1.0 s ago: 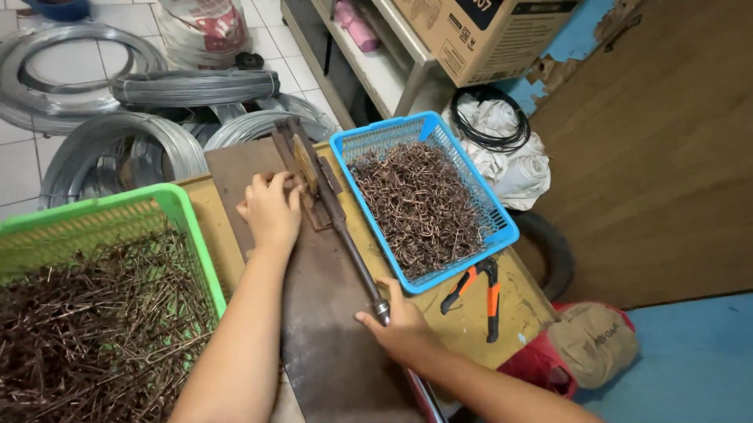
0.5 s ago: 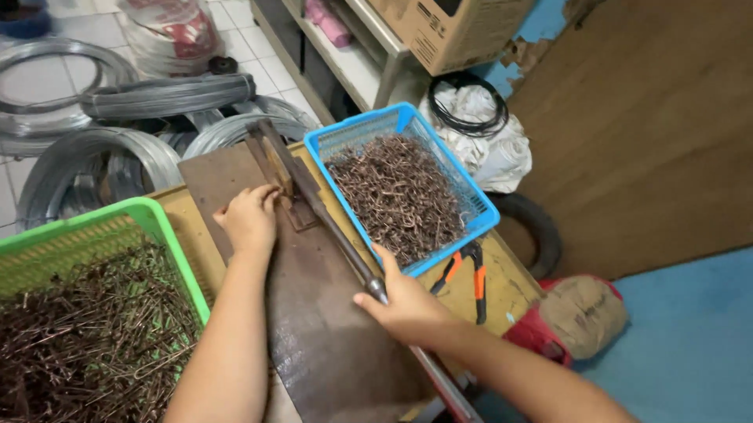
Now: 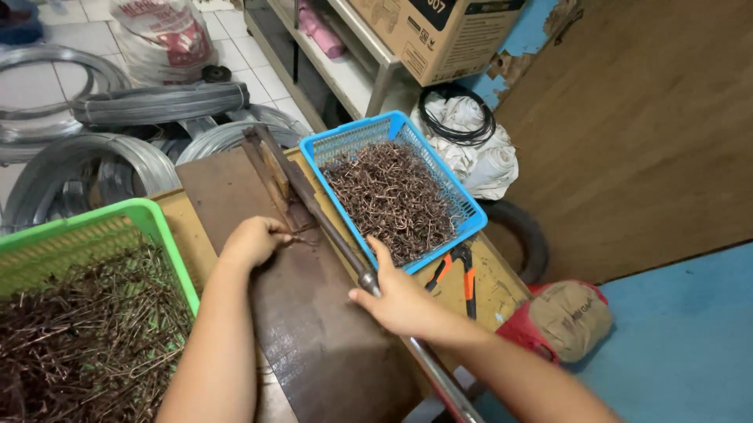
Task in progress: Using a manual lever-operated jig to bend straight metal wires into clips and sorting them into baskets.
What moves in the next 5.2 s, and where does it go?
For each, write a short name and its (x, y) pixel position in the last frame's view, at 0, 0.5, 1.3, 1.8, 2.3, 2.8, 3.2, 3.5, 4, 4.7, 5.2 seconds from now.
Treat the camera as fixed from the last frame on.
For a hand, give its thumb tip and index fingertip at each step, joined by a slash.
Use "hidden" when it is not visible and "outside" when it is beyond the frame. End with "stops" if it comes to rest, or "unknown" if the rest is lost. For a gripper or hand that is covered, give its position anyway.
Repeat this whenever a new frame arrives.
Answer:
long steel jig lever: (358, 266) (349, 285) (349, 286) (346, 279) (351, 282) (352, 284) (354, 286) (355, 285) (357, 285) (365, 257) (360, 263)
copper wire clip: (301, 236) (267, 269) hidden hidden hidden hidden hidden hidden hidden hidden hidden
copper wire clip: hidden hidden hidden hidden hidden hidden hidden (132, 312) (139, 318) (251, 206) (262, 195)
left hand: (290, 241)/(292, 237) (255, 264)/(247, 275) (179, 290)/(133, 257) (190, 352)/(167, 340) (126, 345)/(141, 308) (120, 337)/(96, 299) (127, 320)/(132, 303) (121, 333)/(138, 307) (135, 318)/(131, 311) (237, 214)/(232, 209) (248, 202)/(246, 195)
right hand: (352, 299)/(367, 242) (347, 306)/(362, 268) (346, 308)/(355, 274) (348, 303)/(352, 275) (352, 307)/(357, 280) (351, 305)/(359, 273) (349, 304)/(357, 273) (349, 305)/(358, 272) (352, 303)/(366, 262) (356, 283)/(360, 234) (355, 292)/(358, 243)

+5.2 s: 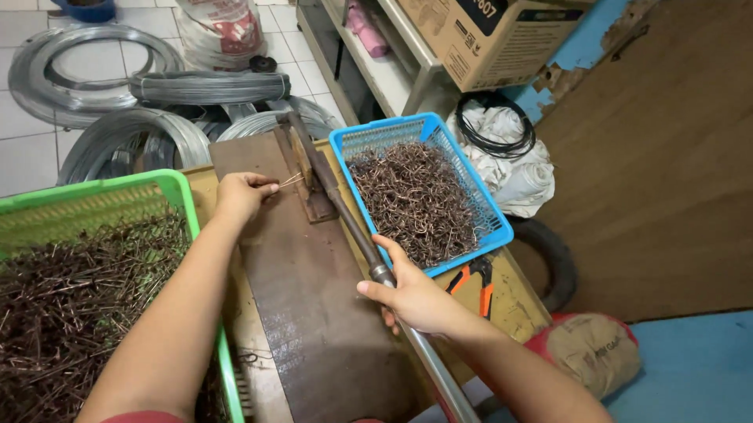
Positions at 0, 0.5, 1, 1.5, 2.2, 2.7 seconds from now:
long steel jig lever: (375, 262) (371, 272) (373, 268) (370, 276) stops
copper wire clip: (289, 181) (297, 177) (293, 180) (311, 173) (314, 174) (325, 168)
left hand: (276, 186)/(275, 180) (288, 176)/(283, 170) (281, 178)/(277, 174) (298, 175)/(291, 169) (299, 178)/(296, 180) (323, 173)/(315, 149)
right hand: (366, 291)/(376, 241) (359, 305)/(373, 252) (364, 300)/(375, 246) (357, 303)/(373, 251) stops

